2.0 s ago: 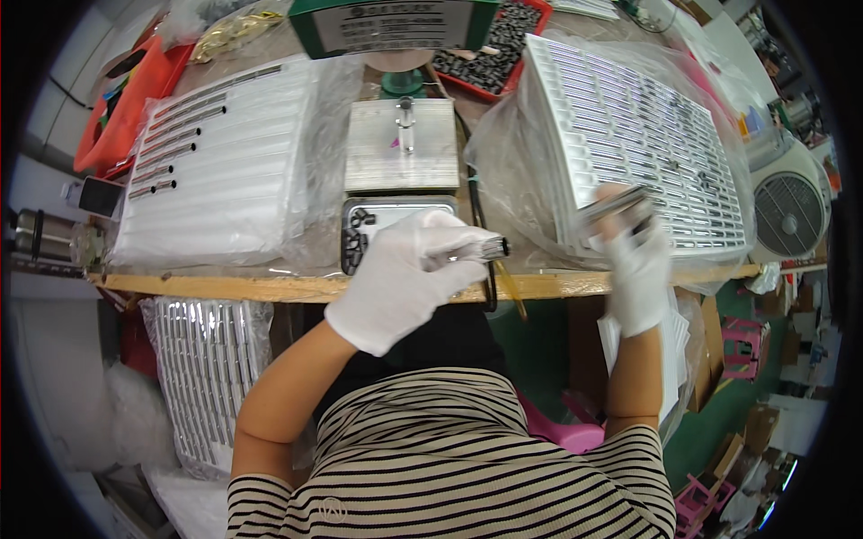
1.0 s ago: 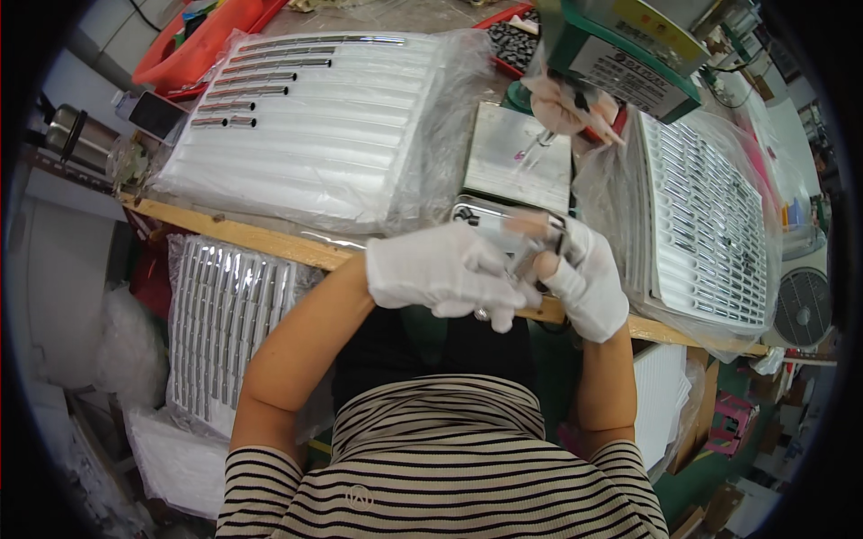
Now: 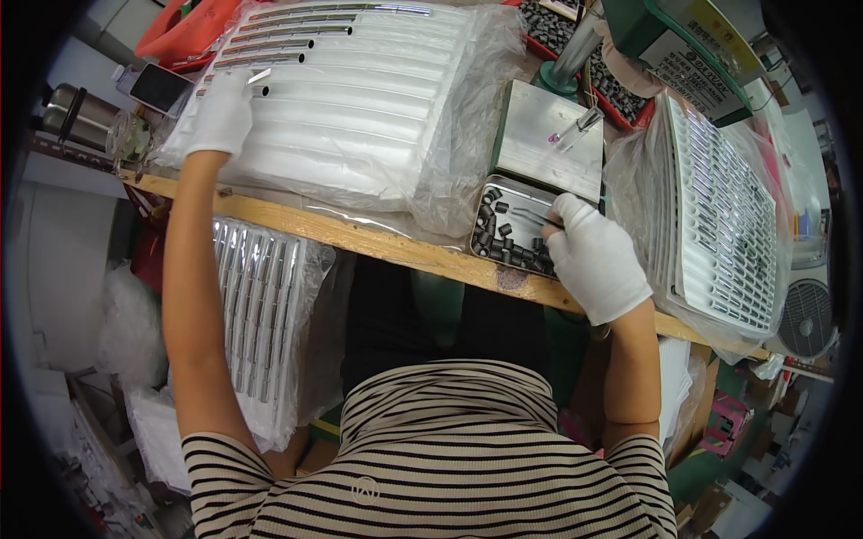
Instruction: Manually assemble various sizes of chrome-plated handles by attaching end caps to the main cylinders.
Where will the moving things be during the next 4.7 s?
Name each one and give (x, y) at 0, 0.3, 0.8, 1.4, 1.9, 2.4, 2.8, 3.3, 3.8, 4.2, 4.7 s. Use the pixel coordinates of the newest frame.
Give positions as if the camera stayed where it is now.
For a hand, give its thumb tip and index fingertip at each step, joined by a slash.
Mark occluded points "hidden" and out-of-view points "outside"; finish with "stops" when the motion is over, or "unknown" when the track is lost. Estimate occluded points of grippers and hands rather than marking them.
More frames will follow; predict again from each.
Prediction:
curved metal tweezers: (537, 218) (529, 211) (543, 206) (552, 224) (560, 231) (545, 234) (735, 255) (764, 269) (665, 237) (588, 134) (571, 128)
chrome handle cylinder: (254, 77) (260, 89) (319, 133) (444, 218) (454, 214) (455, 224) (478, 225) (558, 244) (540, 189) (556, 124) (532, 118)
chrome handle cylinder: (259, 92) (285, 99) (348, 119) (468, 210) (479, 206) (477, 217) (544, 240) (619, 252) (611, 230) (576, 126) (564, 102)
chrome end cap: hidden hidden hidden hidden hidden hidden hidden (762, 251) (636, 210) hidden hidden
small dark cylindrical insert: hidden hidden hidden (536, 224) (536, 224) (505, 231) hidden hidden hidden hidden hidden
left hand: (236, 95)/(244, 75) (248, 95)/(259, 73) (342, 148)/(354, 120) (468, 230)/(474, 201) (478, 225)/(479, 196) (490, 248)/(494, 229) (523, 254)/(532, 246) (600, 266)/(599, 252) (599, 236)/(598, 259) (562, 132)/(566, 107) (546, 132)/(539, 126)
right hand: (552, 230)/(559, 223) (547, 224)/(553, 220) (561, 221)/(566, 221) (572, 230)/(574, 229) (582, 242)/(590, 237) (568, 246)/(569, 236) (721, 249)/(729, 228) (740, 251)/(745, 235) (629, 224)/(602, 198) (583, 146)/(593, 129) (569, 144)/(581, 118)

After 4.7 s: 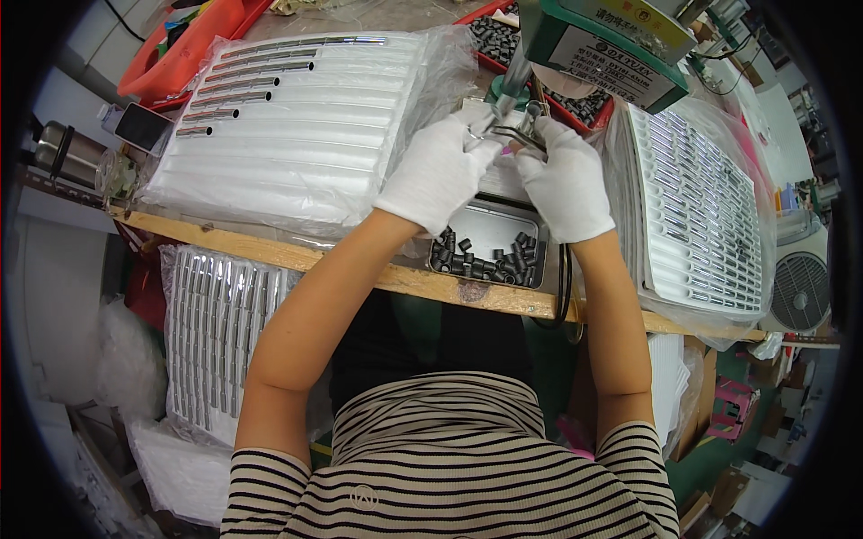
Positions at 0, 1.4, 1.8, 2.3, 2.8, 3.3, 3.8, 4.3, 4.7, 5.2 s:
curved metal tweezers: (519, 136) (531, 213) (491, 242) (521, 227) (707, 260) (710, 255) (704, 265) (620, 246) (605, 226) (532, 139)
chrome handle cylinder: (477, 132) hidden (324, 56) (451, 209) (459, 232) (500, 233) (513, 250) (490, 214) (506, 209) (477, 121)
chrome handle cylinder: (502, 113) hidden (322, 67) (437, 239) (485, 229) (522, 245) (532, 242) (524, 230) (530, 222) (491, 125)
chrome handle cylinder: (297, 66) (297, 66) (345, 111) (455, 225) (500, 246) (547, 242) (552, 255) (527, 211) (537, 231) (516, 126)
chrome end cap: hidden hidden hidden hidden hidden (702, 243) (681, 243) (572, 224) (569, 225) (527, 121)
small dark cylindrical insert: hidden hidden (465, 246) (486, 222) hidden hidden hidden hidden hidden hidden
left hand: (491, 144)/(486, 139) (366, 93)/(366, 73) (296, 60)/(307, 52) (450, 257)/(442, 224) (514, 268)/(505, 260) (540, 267)/(532, 262) (543, 280)/(545, 260) (491, 241)/(510, 207) (511, 259)/(517, 239) (493, 138)/(484, 122)
right hand: (517, 153)/(529, 125) (518, 222)/(531, 213) (511, 244)/(518, 241) (541, 239)/(543, 230) (691, 258)/(693, 235) (702, 258)/(702, 238) (678, 261)/(679, 234) (583, 235)/(581, 211) (537, 240)/(530, 215) (514, 142)/(528, 133)

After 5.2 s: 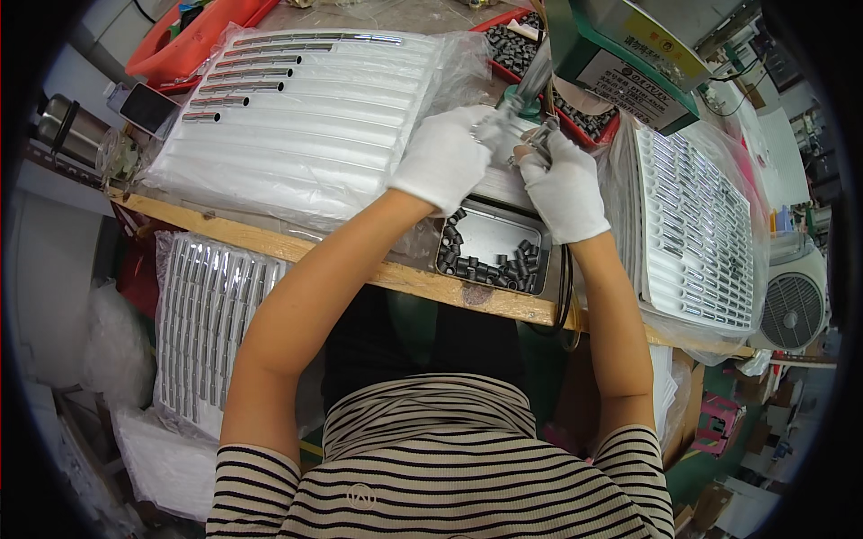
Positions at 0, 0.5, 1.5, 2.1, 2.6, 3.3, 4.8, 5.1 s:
curved metal tweezers: (539, 151) (574, 252) (582, 279) (675, 282) (693, 299) (531, 276) (569, 337) (739, 271)
chrome handle cylinder: (488, 129) (471, 256) hidden hidden hidden hidden hidden hidden
chrome handle cylinder: (502, 135) (495, 257) hidden hidden hidden hidden hidden hidden
chrome handle cylinder: (526, 137) (508, 287) hidden hidden hidden hidden hidden hidden
chrome handle cylinder: (317, 47) hidden hidden hidden hidden hidden (527, 336) (547, 290)
chrome end cap: (537, 133) (525, 262) hidden hidden hidden hidden hidden hidden
left hand: (503, 147)/(495, 131) (524, 307)/(515, 319) (417, 403)/(413, 402) (227, 427)/(205, 408) (228, 409)/(202, 402) (223, 199)/(183, 177) (513, 347)/(513, 326) (535, 309)/(539, 290)
right hand: (523, 153)/(536, 145) (527, 263)/(518, 250) (520, 248)/(517, 224) (640, 255)/(646, 226) (674, 274)/(681, 249) (541, 279)/(546, 274) (592, 324)/(587, 300) (745, 283)/(746, 257)

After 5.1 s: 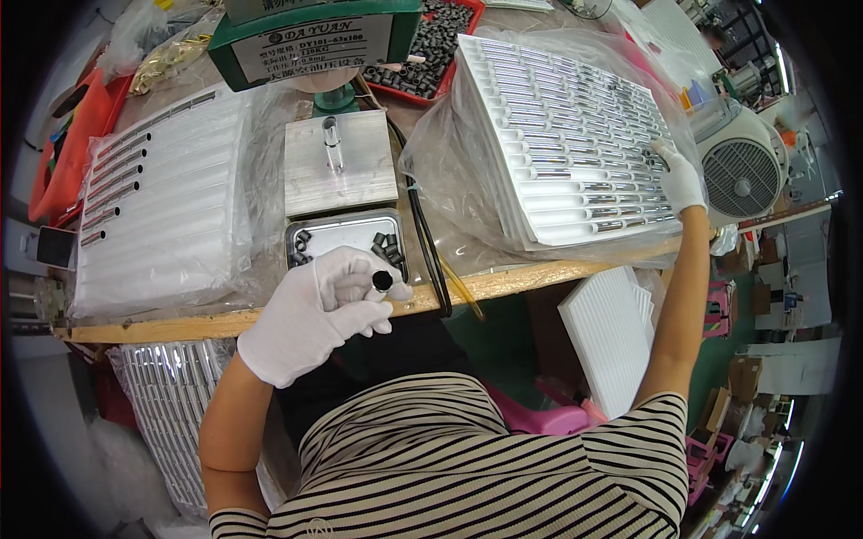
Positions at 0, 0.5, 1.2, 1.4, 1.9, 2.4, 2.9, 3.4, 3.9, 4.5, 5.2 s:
curved metal tweezers: (658, 160) (665, 146) (445, 190) (420, 173) (423, 155) (408, 232) (354, 223) (423, 222) (436, 206) (317, 246) (369, 237)
chrome handle cylinder: (380, 286) (372, 262) (375, 249) (362, 208) (294, 194) (332, 259) (301, 288) (127, 176) (135, 191) (203, 256) (303, 306)
chrome handle cylinder: (127, 189) (127, 189) (127, 189) (127, 189) (127, 189) (127, 189) (127, 189) hidden hidden (213, 266) (308, 280)
chrome end cap: hidden (657, 139) (400, 214) (381, 184) hidden hidden hidden hidden hidden hidden hidden
chrome end cap: hidden hidden (421, 204) (408, 172) (407, 194) (406, 220) (334, 228) (418, 214) (445, 226) stops
small dark cylindrical insert: hidden hidden hidden hidden hidden hidden hidden hidden hidden (297, 253) (317, 243)
left hand: (386, 307)/(389, 284) (382, 285)/(384, 262) (385, 268)/(384, 250) (374, 226)/(371, 214) (314, 189)/(324, 208) (336, 269)/(316, 267) (317, 307)/(314, 320) (117, 188)/(115, 176) (136, 200)/(133, 184) (246, 252)/(272, 259) (331, 297)/(330, 278)
right hand: (670, 169)/(661, 143) (649, 143)/(656, 126) (394, 220)/(388, 202) (373, 207)/(368, 184) (379, 170)/(383, 144) (347, 234)/(346, 224) (291, 251)/(297, 255) (425, 238)/(414, 200) (437, 211)/(414, 179) (352, 262)/(316, 243) (435, 251)/(397, 217)

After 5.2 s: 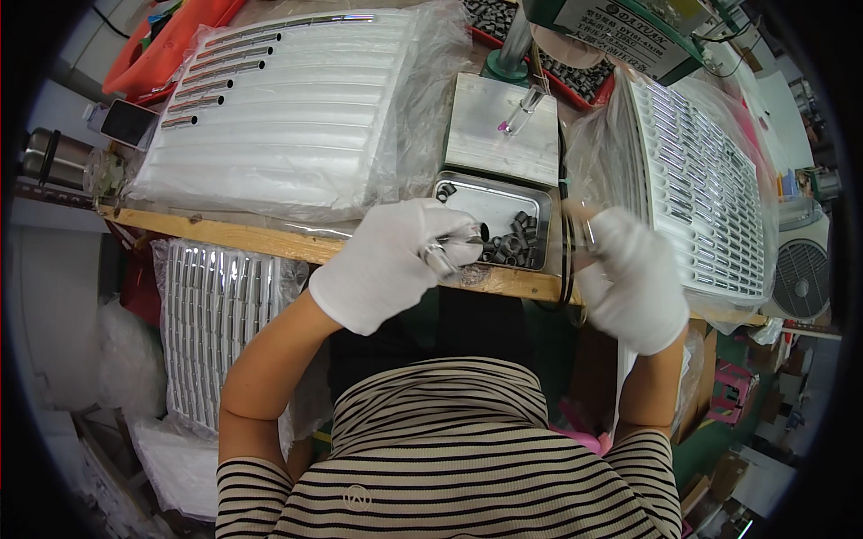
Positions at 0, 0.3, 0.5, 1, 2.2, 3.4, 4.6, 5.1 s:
curved metal tweezers: (526, 214) (540, 217) (548, 219) (518, 209) (617, 237) (579, 244) (524, 238) (518, 213)
chrome handle cylinder: (438, 259) (417, 219) (380, 214) (405, 246) (466, 237) (497, 309) hidden (393, 184)
chrome handle cylinder: (471, 234) (456, 193) (422, 175) (428, 209) (512, 228) (534, 247) hidden (402, 176)
chrome handle cylinder: (357, 18) (357, 18) (357, 18) (357, 18) (357, 18) (357, 18) hidden (453, 227)
chrome end cap: (589, 234) (589, 234) hidden hidden (568, 210) (545, 239) hidden hidden
left hand: (476, 259)/(476, 240) (471, 216)/(476, 196) (432, 198)/(440, 172) (435, 228)/(439, 196) (521, 256)/(521, 247) (511, 248)/(502, 239) (382, 18)/(381, 7) (440, 225)/(432, 218)
right hand: (591, 250)/(573, 207) (620, 213)/(617, 182) (567, 230)/(565, 216) (546, 218)/(544, 213) (560, 222)/(557, 196) (519, 237)/(543, 246) (540, 246)/(546, 239) (546, 224)/(548, 223)

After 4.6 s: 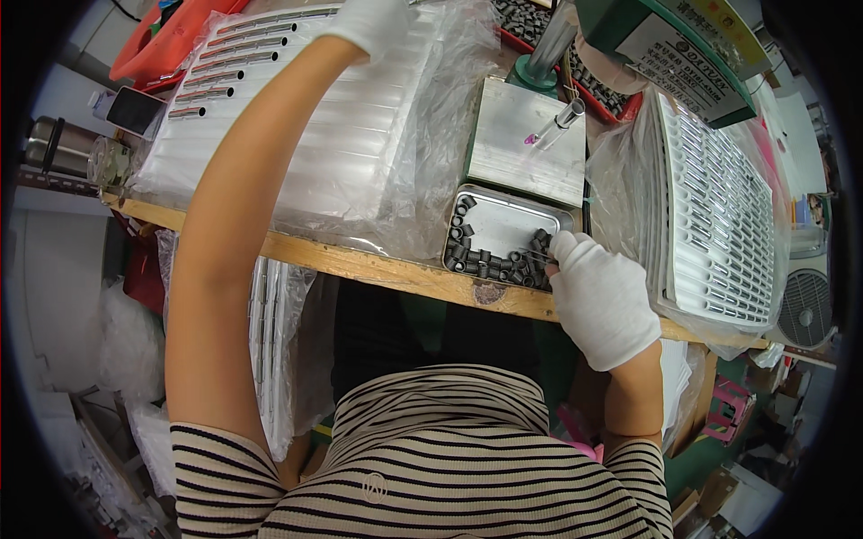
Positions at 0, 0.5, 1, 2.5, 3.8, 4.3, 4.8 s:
curved metal tweezers: (543, 256) (542, 234) (576, 278) (575, 124) (489, 313) (402, 335) (318, 337)
chrome handle cylinder: hidden (415, 196) (484, 279) (532, 100) (434, 370) (239, 426) (330, 391)
chrome handle cylinder: hidden (428, 189) (496, 269) (544, 91) (432, 354) (245, 412) (336, 382)
chrome handle cylinder: hidden (476, 249) (551, 283) (559, 116) (423, 369) (368, 389) (330, 400)
left hand: (408, 13)/(407, 1) (462, 242)/(453, 235) (514, 278)/(512, 270) (542, 122)/(535, 99) (432, 365)/(410, 350) (255, 423)/(255, 415) (358, 409)/(375, 396)
right hand: (559, 266)/(565, 258) (569, 247)/(571, 246) (587, 280)/(589, 274) (559, 129)/(576, 116) (426, 330)/(450, 304) (370, 350)/(378, 334) (294, 348)/(291, 333)

